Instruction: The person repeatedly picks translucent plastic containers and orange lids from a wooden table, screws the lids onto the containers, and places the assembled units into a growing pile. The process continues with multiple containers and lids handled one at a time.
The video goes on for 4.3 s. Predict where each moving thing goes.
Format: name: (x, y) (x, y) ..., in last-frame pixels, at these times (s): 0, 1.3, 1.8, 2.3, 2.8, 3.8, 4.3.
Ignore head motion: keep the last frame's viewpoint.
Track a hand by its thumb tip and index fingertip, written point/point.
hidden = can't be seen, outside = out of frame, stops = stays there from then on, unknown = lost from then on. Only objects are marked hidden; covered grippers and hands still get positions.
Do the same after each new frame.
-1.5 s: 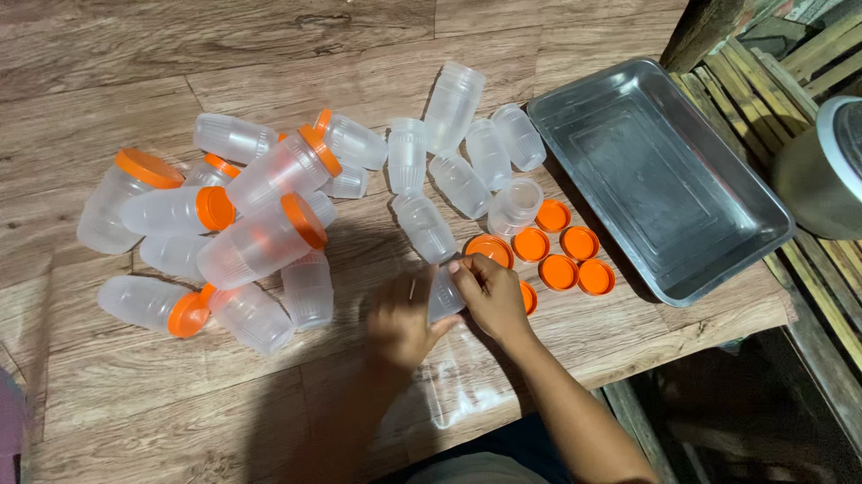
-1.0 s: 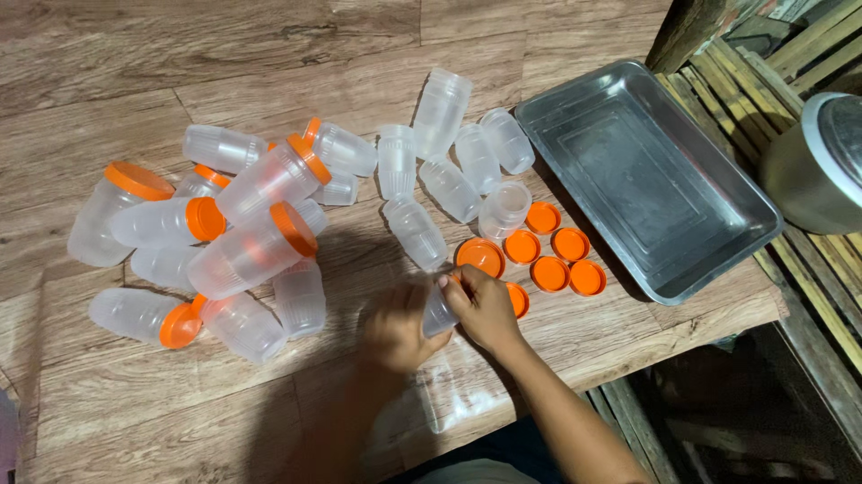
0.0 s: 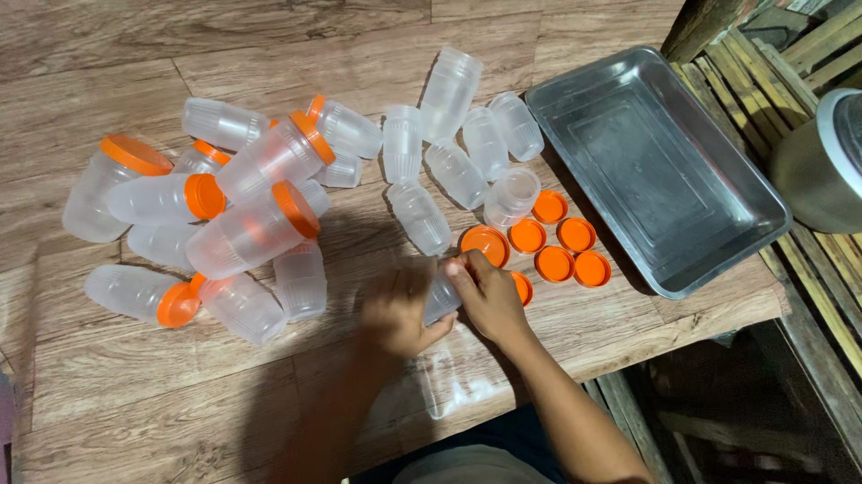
small translucent ribbed jar: (440, 294) (442, 298) (440, 299) (442, 313) (457, 317) (466, 316) (471, 314)
small orange lid: (463, 270) (459, 271) (459, 273) (465, 291) (473, 290) (490, 291) (508, 282)
left hand: (451, 316)/(428, 262) (455, 320)/(431, 269) (464, 329)/(431, 266) (464, 348)/(446, 293) (471, 339)/(447, 280) (488, 344)/(465, 284) (487, 336)/(479, 300)
right hand: (451, 265)/(457, 272) (456, 276)/(458, 266) (458, 278)/(458, 275) (458, 297)/(457, 285) (458, 294)/(467, 282) (473, 300)/(475, 281) (503, 295)/(489, 272)

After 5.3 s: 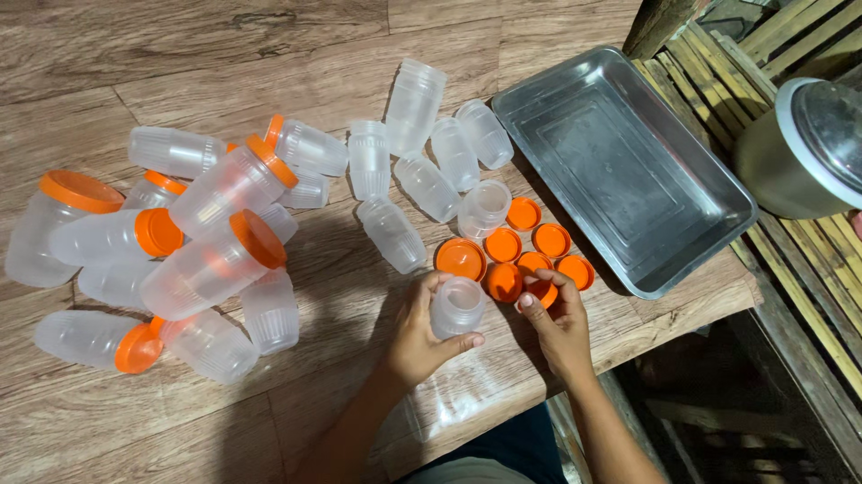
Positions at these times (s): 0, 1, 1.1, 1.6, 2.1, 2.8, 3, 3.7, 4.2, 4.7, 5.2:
small translucent ribbed jar: (457, 308) (461, 294) (461, 292) (459, 291) (445, 290) (483, 129) (469, 118) (431, 145) stops
small orange lid: (539, 292) (514, 287) (512, 284) (514, 287) (510, 289) (502, 294) stops
left hand: (483, 343)/(446, 276) (475, 323)/(442, 264) (474, 325)/(439, 263) (478, 327)/(436, 263) (467, 320)/(421, 262) (399, 270)/(378, 254) (404, 270)/(369, 245) (407, 274)/(372, 239) (408, 269)/(371, 238) (384, 260)/(359, 234) (382, 256)/(357, 230)
right hand: (525, 298)/(537, 274) (491, 302)/(520, 268) (491, 299)/(519, 264) (501, 297)/(522, 268) (464, 333)/(480, 282) (483, 177)/(512, 118) (479, 157)/(492, 105) (447, 167)/(455, 135) (437, 144)/(448, 112) (354, 182)/(348, 143) (308, 164)/(293, 121)

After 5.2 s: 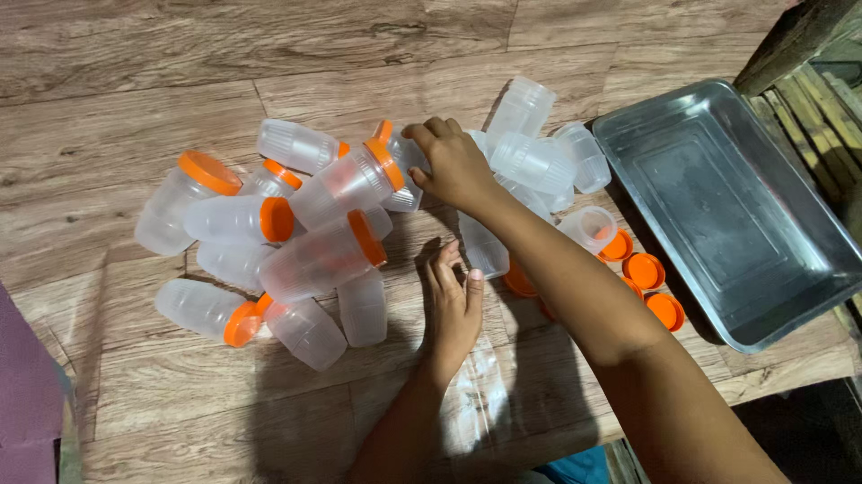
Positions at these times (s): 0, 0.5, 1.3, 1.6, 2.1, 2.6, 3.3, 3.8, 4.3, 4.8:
small translucent ribbed jar: (408, 153) (400, 149) (404, 151) (413, 130) (443, 146) (480, 253) (527, 323) (541, 333) (540, 338) (535, 331)
small orange lid: (384, 132) (382, 134) (390, 136) (403, 104) (441, 107) (490, 221) (564, 308) (571, 312) (569, 315) (565, 307)
left hand: (476, 270)/(453, 241) (477, 272)/(452, 243) (479, 270)/(453, 241) (476, 270)/(452, 242) (494, 277)/(446, 238) (497, 300)/(431, 255) (539, 365)/(521, 292) (560, 369)/(534, 289) (561, 375)/(533, 294) (560, 370)/(521, 306)
right hand: (413, 174)/(407, 133) (392, 165)/(377, 122) (403, 173)/(392, 117) (409, 148)/(410, 81) (434, 155)/(451, 91) (477, 270)/(501, 189) (541, 320)/(556, 281) (545, 314)/(562, 298) (550, 314)/(556, 299) (550, 308)/(558, 297)

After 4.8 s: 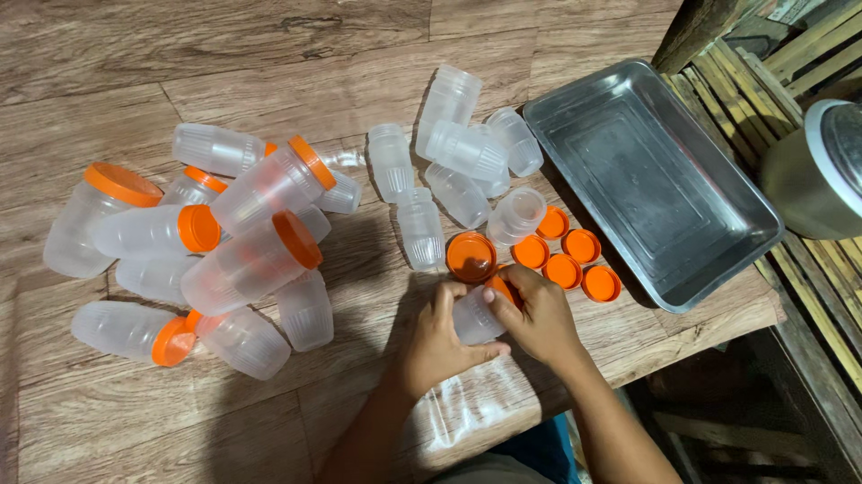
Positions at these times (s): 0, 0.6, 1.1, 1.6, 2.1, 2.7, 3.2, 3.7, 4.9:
left hand: (503, 351)/(463, 292) (491, 341)/(470, 281) (494, 340)/(471, 281) (494, 336)/(465, 283) (494, 337)/(482, 294) (499, 341)/(476, 298) (503, 346)/(476, 304) (499, 343)/(475, 306) (492, 340)/(486, 308)
right hand: (488, 292)/(497, 281) (495, 284)/(497, 277) (494, 295)/(486, 267) (487, 287)/(486, 274) (498, 287)/(485, 267) (493, 298)/(489, 277) (490, 303)/(491, 294) (490, 302)/(490, 285) (494, 301)/(491, 284)

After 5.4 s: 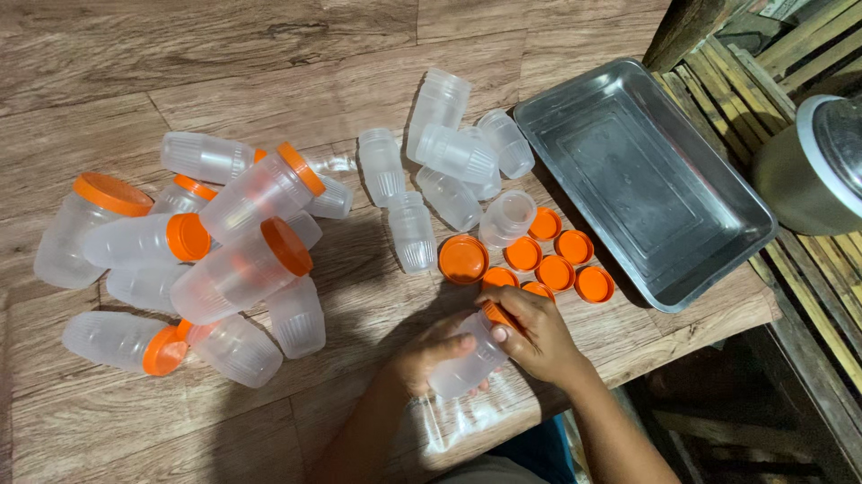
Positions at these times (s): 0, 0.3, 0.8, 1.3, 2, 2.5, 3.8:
small translucent ribbed jar: (467, 355) (473, 348) (482, 332) (475, 323) (472, 317) (466, 309) (416, 201)
small orange lid: (501, 317) (506, 320) (529, 301) (564, 285) (537, 268) stops
left hand: (469, 343)/(497, 332) (485, 371)/(492, 319) (489, 374)/(493, 309) (491, 361)/(479, 290) (490, 353)/(474, 285) (481, 343)/(466, 284) (370, 279)/(389, 260)
right hand: (491, 326)/(482, 298) (493, 328)/(490, 301) (555, 276)/(510, 288) (565, 297)/(558, 259) (551, 269)/(558, 245) (510, 319)/(502, 288) (411, 242)/(442, 150)

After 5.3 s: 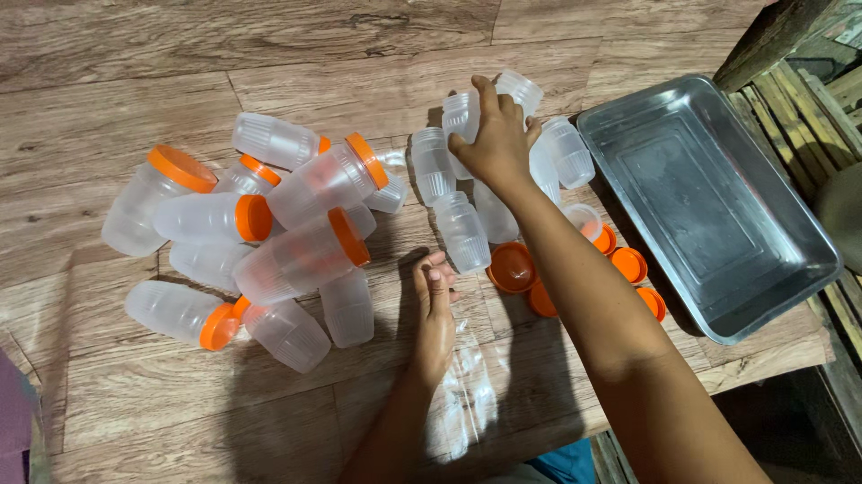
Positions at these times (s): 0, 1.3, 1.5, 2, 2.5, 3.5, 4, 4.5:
large translucent jar with orange lid: (326, 183) (326, 183) (322, 183) (325, 180) (351, 163) (394, 271) stops
small translucent jar with orange lid: (387, 194) (387, 194) (387, 194) (387, 194) (387, 194) (387, 194) (354, 177) (356, 161)
left hand: (429, 272)/(446, 255) (442, 268)/(444, 254) (442, 269)/(445, 255) (445, 271)/(446, 257) (448, 273)/(445, 258) (479, 290)/(480, 279) (475, 282)/(470, 278) (472, 291)/(461, 261)
right hand: (451, 143)/(478, 78) (376, 178)/(373, 132) (363, 163)/(390, 125) (348, 144)/(377, 136) (380, 126)/(393, 127) (380, 233)/(388, 215) (363, 188)/(359, 137) (355, 191)/(369, 133)

